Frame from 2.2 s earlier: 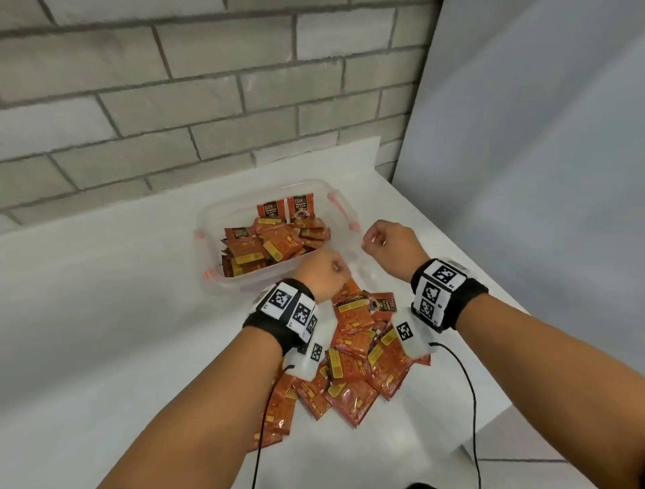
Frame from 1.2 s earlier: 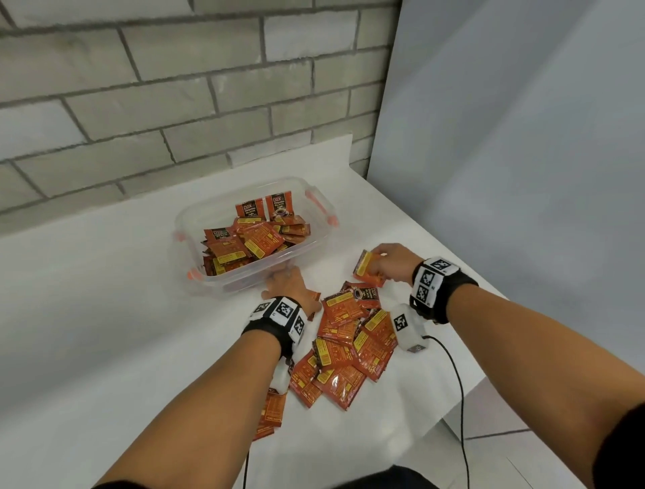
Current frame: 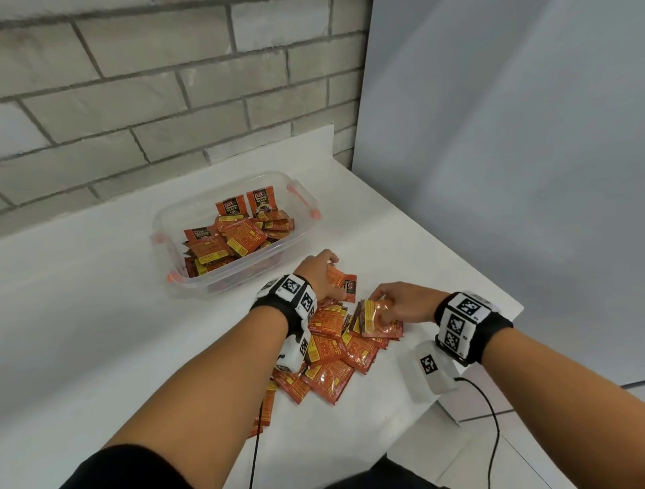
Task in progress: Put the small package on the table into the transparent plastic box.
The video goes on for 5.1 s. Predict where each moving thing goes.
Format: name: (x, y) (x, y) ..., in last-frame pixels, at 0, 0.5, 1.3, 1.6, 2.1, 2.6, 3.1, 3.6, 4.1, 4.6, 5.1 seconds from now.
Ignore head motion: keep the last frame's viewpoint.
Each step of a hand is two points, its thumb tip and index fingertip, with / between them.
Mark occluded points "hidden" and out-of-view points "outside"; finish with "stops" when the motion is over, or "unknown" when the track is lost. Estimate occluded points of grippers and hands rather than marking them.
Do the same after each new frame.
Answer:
handful of orange packets: (378, 319) (374, 321) (256, 212) (246, 229) hidden hidden hidden hidden hidden hidden hidden
handful of orange packets: (342, 283) (346, 282) (226, 232) (223, 229) hidden hidden hidden hidden hidden hidden hidden
handful of orange packets: hidden hidden (373, 317) (373, 317) (373, 317) (380, 319) (368, 314) (356, 333) (364, 324) (358, 326) (337, 286)
handful of orange packets: hidden hidden (316, 316) (316, 316) (316, 316) (326, 313) (315, 320) (325, 311) (317, 322) (321, 339) (282, 283)
left hand: (348, 297)/(335, 262) (349, 292)/(336, 266) (231, 222)/(202, 218) (232, 241)/(205, 233) (296, 242)/(293, 238) (336, 320)/(317, 279) (311, 312)/(307, 299) (328, 330)/(312, 295) (329, 349)/(318, 308) (328, 365)/(314, 325) (297, 279)/(272, 242)
right hand: (378, 323)/(370, 305) (373, 325)/(377, 311) (259, 209)/(261, 203) (249, 230)/(258, 226) (328, 229)/(331, 222) (376, 323)/(376, 299) (365, 315)/(365, 307) (354, 356)/(348, 313) (359, 334)/(363, 302) (355, 338)/(364, 307) (342, 273)/(340, 277)

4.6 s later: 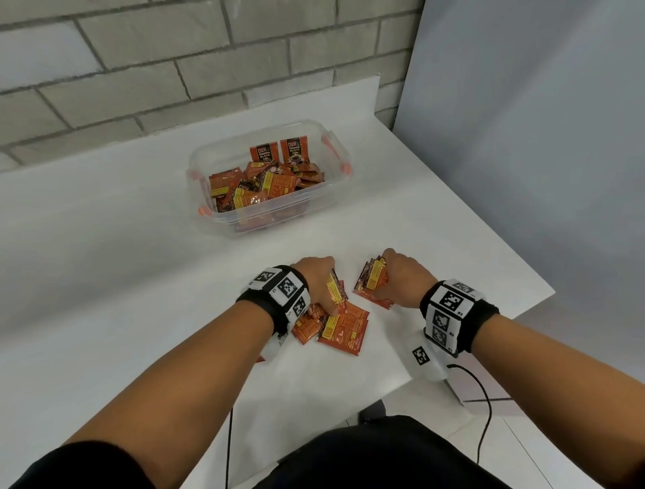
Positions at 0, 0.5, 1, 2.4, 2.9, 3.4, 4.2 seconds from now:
handful of orange packets: (373, 281) (357, 238) (269, 169) (274, 178) stops
handful of orange packets: (335, 288) (303, 227) (245, 175) (247, 194) stops
small bunch of orange packets: (345, 328) (345, 328) (345, 328) (342, 318) (348, 293) (351, 297) (280, 311)
small bunch of orange packets: (275, 308) (275, 308) (275, 308) (282, 298) (307, 290) (291, 265) (277, 268)
left hand: (338, 314)/(330, 276) (318, 226)/(298, 187) (258, 177)/(238, 168) (296, 305)/(284, 284) (313, 301)/(292, 280) (289, 273)/(287, 265) (275, 288)/(262, 256)
right hand: (368, 294)/(382, 266) (364, 228)/(362, 232) (276, 170)/(285, 157) (339, 325)/(336, 289) (349, 279)/(341, 267) (342, 314)/(352, 279) (275, 323)/(287, 292)

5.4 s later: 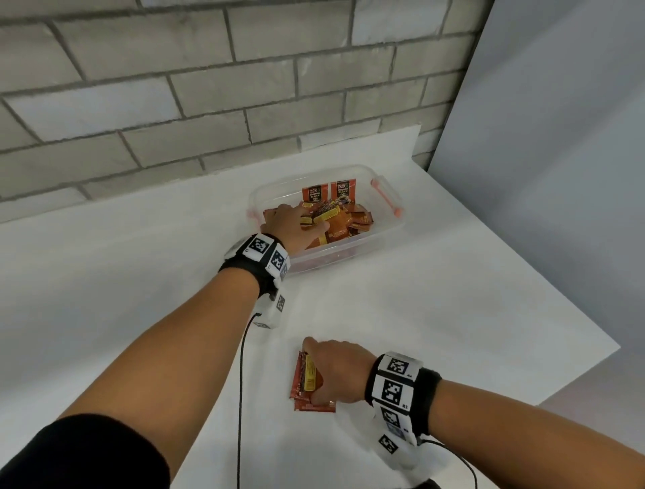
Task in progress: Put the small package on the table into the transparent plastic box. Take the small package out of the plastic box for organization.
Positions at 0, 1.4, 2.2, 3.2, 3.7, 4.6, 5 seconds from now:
transparent plastic box: (326, 217) (325, 219) (407, 308) (398, 320) (403, 319) (394, 316) (394, 316)
small bunch of orange packets: (308, 380) (320, 216) hidden hidden hidden hidden hidden
small bunch of orange packets: (322, 218) (294, 235) hidden hidden hidden hidden hidden
left hand: (327, 222)/(306, 211) (276, 235)/(244, 208) (321, 271)/(323, 267) (308, 288)/(312, 269) stops
right hand: (310, 399)/(311, 360) (308, 205)/(333, 195) (508, 294)/(507, 286) (446, 279)/(452, 289) (383, 297)/(388, 295) (409, 268)/(425, 285) (377, 264)/(391, 287)

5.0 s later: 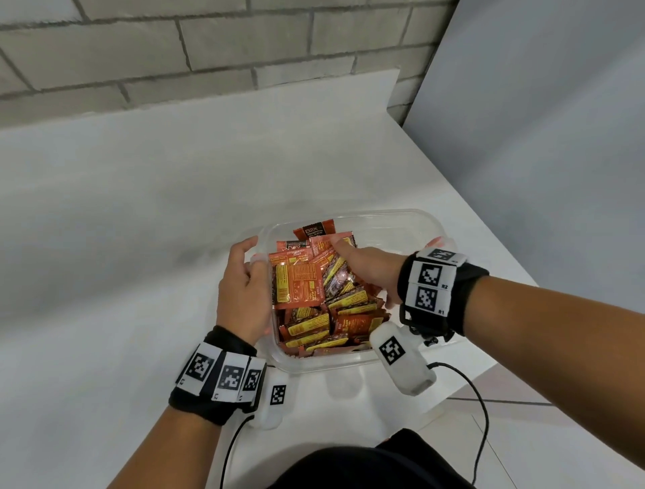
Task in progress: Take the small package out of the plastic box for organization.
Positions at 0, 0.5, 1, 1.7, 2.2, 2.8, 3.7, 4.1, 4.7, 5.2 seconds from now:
transparent plastic box: (353, 287) (357, 288) (361, 288) (357, 289) (369, 296) stops
thick stack of orange packets: hidden hidden hidden hidden (314, 279) (319, 285) (346, 275) (353, 262) (357, 257) (388, 264)
left hand: (257, 254)/(263, 237) (256, 252)/(261, 235) (257, 253)/(262, 237) (255, 252)/(261, 235) (267, 297)/(260, 250) (265, 308)/(264, 265) (298, 276)/(296, 246) (332, 269)/(319, 218) (300, 247)/(299, 233) (404, 238)/(400, 234)
right hand: (337, 231)/(353, 256) (365, 226)/(377, 254) (338, 243)/(346, 276) (329, 232)/(342, 263) (348, 328)/(336, 271) (337, 333)/(330, 283) (362, 276)/(369, 236) (375, 259)/(380, 217) (391, 258)/(377, 213) (401, 261)/(379, 202)

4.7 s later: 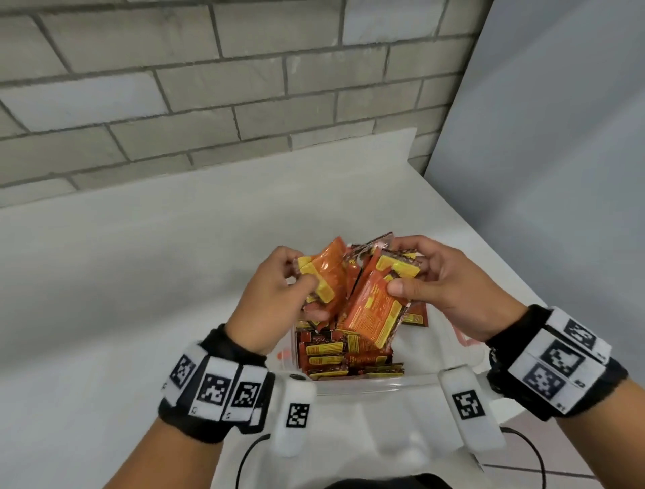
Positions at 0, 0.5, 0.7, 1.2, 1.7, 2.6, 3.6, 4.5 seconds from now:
thick stack of orange packets: (363, 287) (388, 293) (387, 297) (369, 285) (360, 268) (375, 272) (384, 275) (399, 278)
left hand: (315, 278)/(313, 266) (397, 270)/(403, 269) (394, 269)/(400, 267) (369, 276)/(382, 264) (365, 269)/(366, 247) (363, 273)/(361, 264) (362, 270)/(375, 262) (372, 283)/(377, 280)
right hand: (389, 287)/(381, 250) (399, 291)/(381, 240) (388, 289)/(379, 229) (371, 279)/(392, 217) (384, 280)/(405, 278) (405, 265)/(400, 261) (418, 268)/(404, 259) (419, 268)/(401, 254)

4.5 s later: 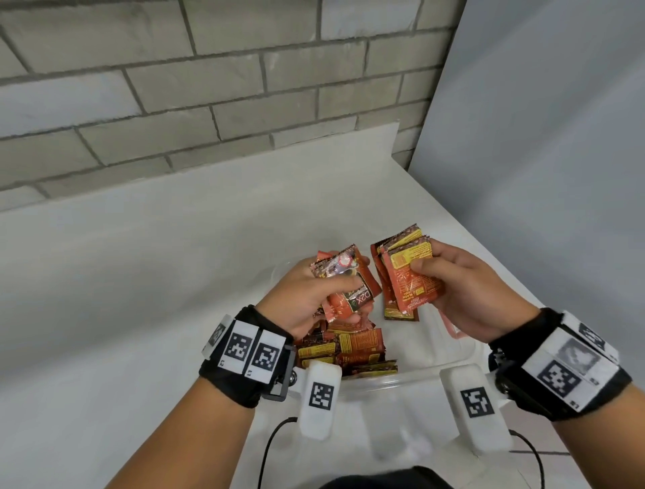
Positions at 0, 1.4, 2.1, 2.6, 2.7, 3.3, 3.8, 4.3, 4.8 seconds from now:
thick stack of orange packets: (388, 276) (392, 269) (386, 263) (361, 277) (360, 281) (366, 280) (369, 277) (309, 260) (299, 262)
left hand: (361, 282)/(366, 279) (355, 278)/(359, 262) (348, 264)/(357, 244) (375, 265)/(386, 252) (370, 268)/(386, 254) (378, 251)/(397, 252) (386, 260)/(401, 257) (302, 237)/(316, 227) (291, 238)/(305, 229)
right hand: (407, 265)/(389, 252) (415, 258)/(398, 249) (398, 261)/(384, 242) (360, 270)/(348, 252) (362, 281)/(362, 235) (343, 330)/(355, 213) (347, 319)/(355, 215) (391, 283)/(393, 293) (349, 262)/(366, 278)

